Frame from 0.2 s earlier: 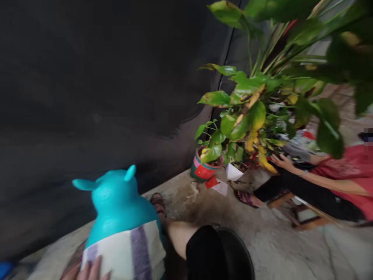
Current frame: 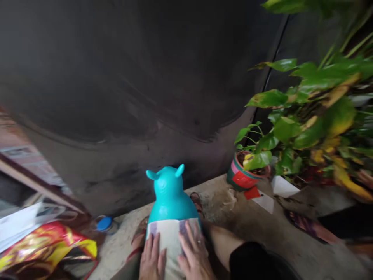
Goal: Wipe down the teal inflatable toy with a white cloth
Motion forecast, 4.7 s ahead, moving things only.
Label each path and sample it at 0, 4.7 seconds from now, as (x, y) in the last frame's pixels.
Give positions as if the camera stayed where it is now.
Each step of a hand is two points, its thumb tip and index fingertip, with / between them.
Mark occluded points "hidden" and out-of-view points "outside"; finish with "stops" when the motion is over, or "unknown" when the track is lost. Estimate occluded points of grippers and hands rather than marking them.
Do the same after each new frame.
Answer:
white cloth with purple stripes: (171, 245) (170, 273)
left hand: (156, 246)/(155, 240) outside
right hand: (176, 260)/(176, 236) outside

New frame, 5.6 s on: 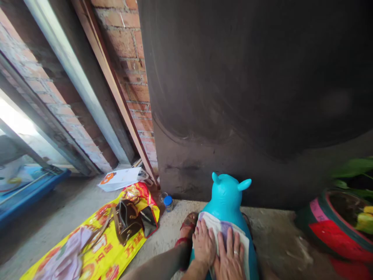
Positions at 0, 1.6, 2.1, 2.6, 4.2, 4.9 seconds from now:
white cloth with purple stripes: (224, 241) (228, 236) (236, 245) (229, 251) (226, 268) (223, 272)
left hand: (207, 228)/(202, 219) (229, 243)/(223, 225) (234, 254)/(232, 233) (224, 262)/(225, 247) (212, 272)/(211, 250) outside/(210, 258)
right hand: (210, 249)/(208, 229) (240, 237)/(242, 223) unknown

